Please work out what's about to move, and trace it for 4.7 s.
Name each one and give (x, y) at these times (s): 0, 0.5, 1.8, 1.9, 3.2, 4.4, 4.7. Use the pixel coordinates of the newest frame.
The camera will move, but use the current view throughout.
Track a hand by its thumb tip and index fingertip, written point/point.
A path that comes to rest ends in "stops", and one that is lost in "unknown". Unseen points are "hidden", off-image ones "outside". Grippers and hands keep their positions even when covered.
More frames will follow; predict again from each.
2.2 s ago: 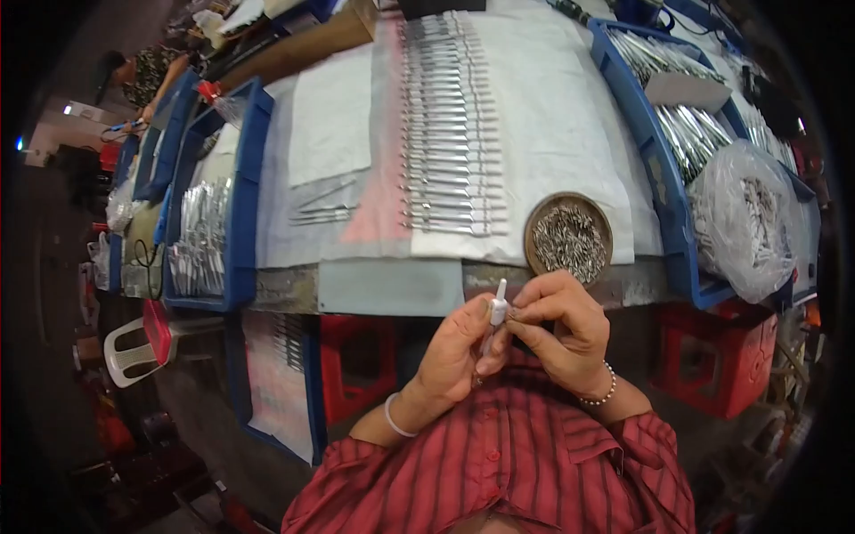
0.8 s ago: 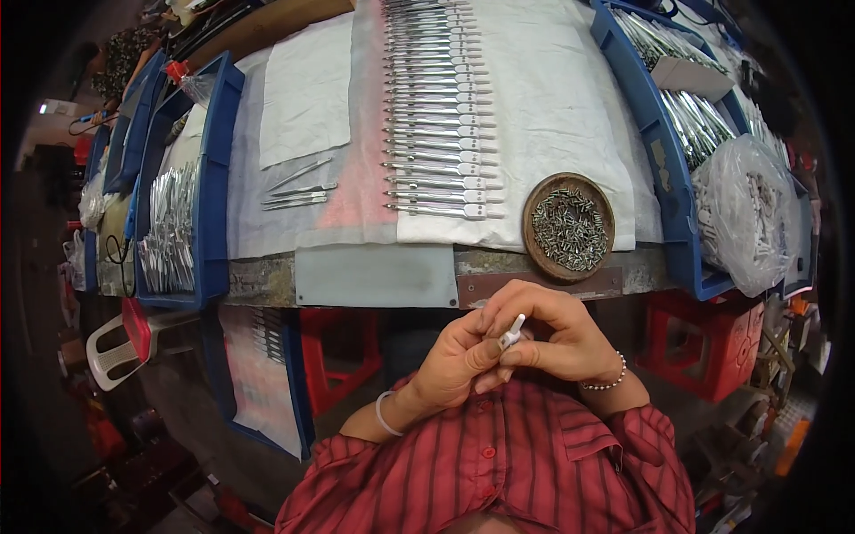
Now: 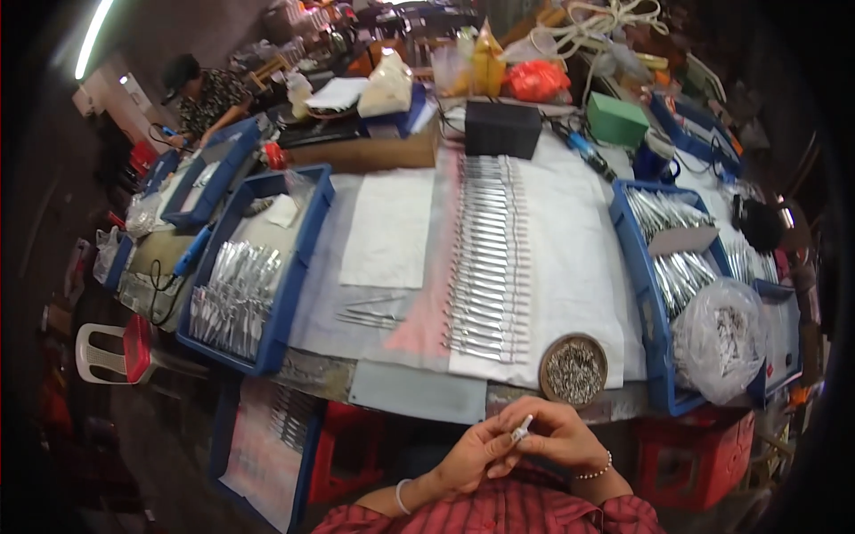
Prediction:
left hand: (510, 434)/(523, 429) (502, 422)/(522, 414) (514, 420)/(532, 434) stops
right hand: (521, 443)/(513, 431) (514, 430)/(508, 418) (545, 349)/(538, 367) (544, 348)/(538, 367) (583, 371)/(585, 364) (521, 423)/(518, 403) (521, 421)/(517, 404)

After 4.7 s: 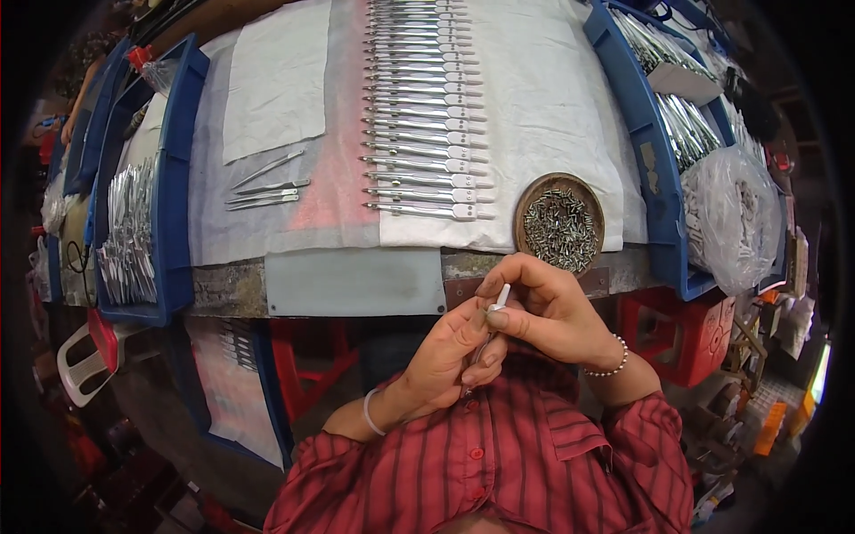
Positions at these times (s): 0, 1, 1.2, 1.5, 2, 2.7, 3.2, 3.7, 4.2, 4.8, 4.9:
silver drawing compass with white head: (485, 336) (481, 329) (481, 327) (482, 335) (484, 339) (486, 351) (496, 364) (503, 361) (495, 369) (485, 358) (484, 357)
tiny metal screw: hidden (572, 228) (530, 290) (505, 316) hidden hidden hidden hidden hidden hidden hidden
left hand: (479, 310)/(505, 314) (469, 301)/(502, 309) (468, 296)/(501, 296) (467, 295)/(494, 305) (475, 314)/(493, 310) (478, 313)/(508, 316) (500, 321)/(525, 337) (502, 333)/(522, 325) (492, 318)/(526, 339) (484, 317)/(515, 337) (484, 316)/(513, 333)
right hand: (496, 318)/(488, 291) (587, 232)/(589, 229) (546, 295)/(549, 285) (512, 326)/(524, 315) (506, 332)/(520, 322) (507, 328)/(492, 312) (540, 216)/(528, 242) (545, 232)/(530, 269) (551, 225)/(537, 262) (511, 211)/(503, 246) (507, 210)/(499, 245)

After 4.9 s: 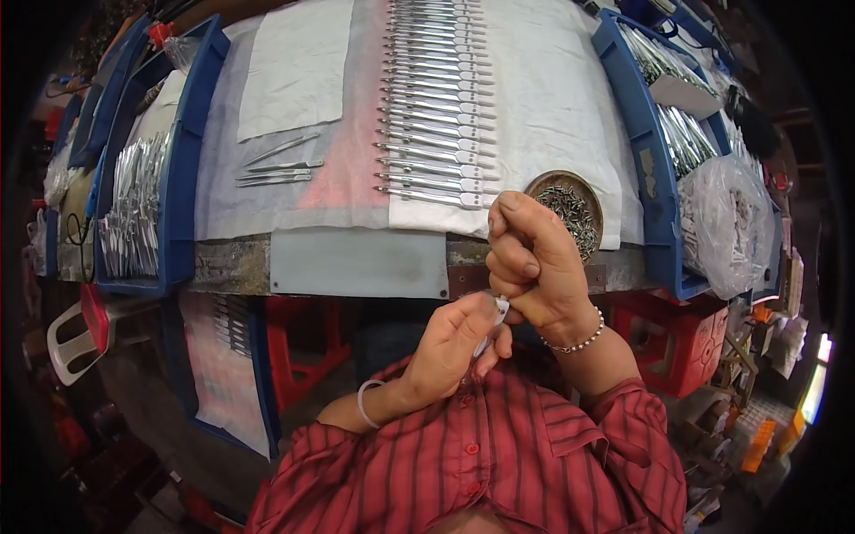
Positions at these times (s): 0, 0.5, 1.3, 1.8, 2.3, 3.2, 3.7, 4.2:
silver drawing compass with white head: (485, 339) (488, 346) (478, 338) (449, 326) (402, 329) (430, 2) outside hidden
left hand: (486, 301)/(513, 319) (495, 326)/(510, 334) (478, 299)/(507, 326) (460, 292)/(486, 282) (409, 260)/(452, 240) (386, 320)/(419, 275) (400, 323)/(433, 279) (435, 380)/(469, 344)
right hand: (513, 196)/(504, 228) (508, 221)/(498, 260) (504, 200)/(496, 231) (493, 294)/(477, 277) (471, 322)/(454, 301) (459, 1)/outside outside (533, 183)/(528, 151)

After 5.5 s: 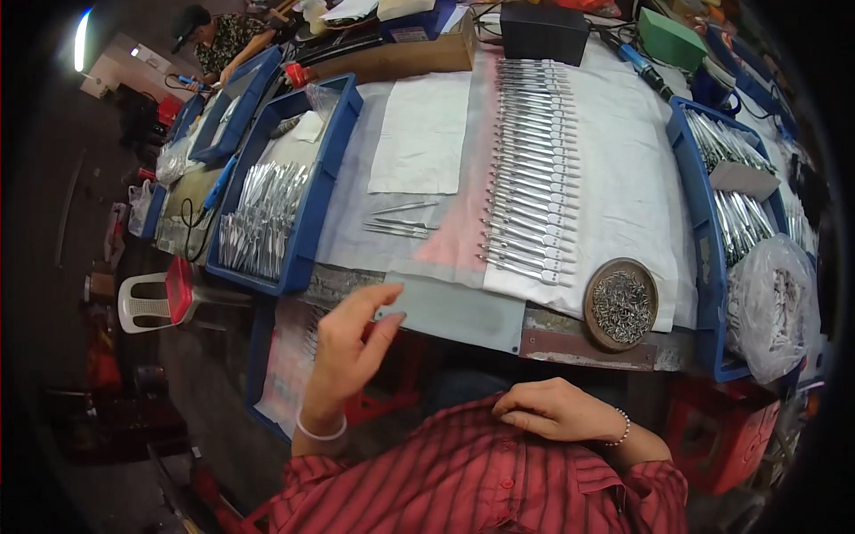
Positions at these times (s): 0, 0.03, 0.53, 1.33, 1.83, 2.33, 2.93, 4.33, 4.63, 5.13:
slim silver metal compass leg: (405, 207) (405, 207) (433, 256) (489, 359) (522, 382) (520, 395) (533, 380) (543, 375) (525, 380) (551, 378)
left hand: (403, 327)/(401, 301) (397, 316)/(396, 290) (413, 210)/(420, 195) (467, 347)/(456, 333) (513, 398)/(514, 384) (517, 407)/(520, 404) (475, 376)/(483, 374) (452, 383)/(455, 377) (518, 395)/(521, 376) (550, 387)/(547, 387)
right hand: (512, 422)/(505, 413) (511, 420)/(503, 410) (507, 421)/(502, 412) (521, 386)/(513, 343) (527, 378)/(524, 373) (523, 372)/(519, 376) (539, 368)/(532, 373) (549, 363)/(544, 365) (529, 368)/(525, 370) (560, 354)/(555, 357)

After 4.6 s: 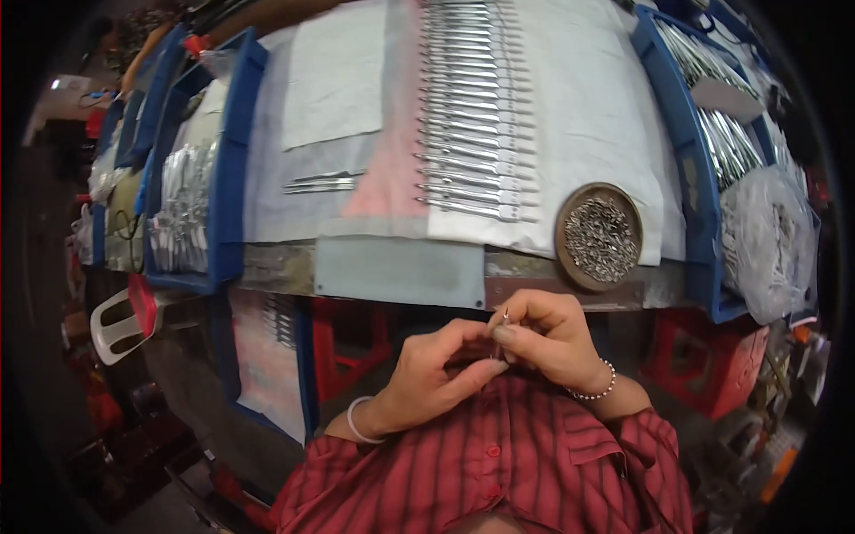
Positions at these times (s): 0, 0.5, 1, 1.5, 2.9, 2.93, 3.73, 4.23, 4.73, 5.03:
slim silver metal compass leg: (498, 347) (527, 343) (532, 357) (533, 361) (586, 358) (585, 358) (563, 361) (552, 364) (552, 359) (552, 367)
left hand: (493, 364)/(493, 340) (530, 348)/(526, 346) (530, 360)/(537, 357) unknown
right hand: (501, 333)/(497, 334) (536, 312)/(530, 315) (538, 325)/(535, 331) (538, 329)/(536, 337) (596, 323)/(584, 330) (595, 323)/(584, 330) (571, 327)/(563, 333) (558, 331)/(545, 331) (559, 329)/(551, 318) (566, 336)/(560, 333)

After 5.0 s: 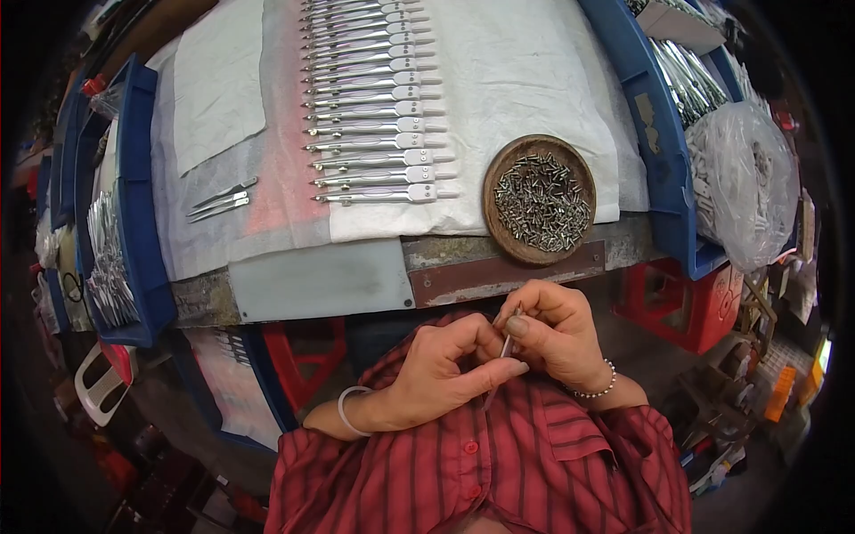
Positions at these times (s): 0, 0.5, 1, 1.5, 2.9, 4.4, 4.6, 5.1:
slim silver metal compass leg: (502, 358) (502, 369) (502, 362) (496, 360) (436, 249) (529, 270) (531, 257) (448, 215)
left hand: (503, 361)/(495, 360) (506, 368)/(505, 360) (508, 355)/(500, 355) (504, 356)/(505, 351) (445, 254)/(459, 262) (533, 274)/(541, 246) (532, 262)/(536, 212) (449, 213)/(456, 159)
right hand: (511, 323)/(505, 318) (510, 326)/(496, 327) (507, 318)/(493, 321) (499, 318)/(496, 320) (429, 199)/(428, 199) (543, 223)/(532, 204) (544, 219)/(529, 179) (451, 169)/(433, 138)

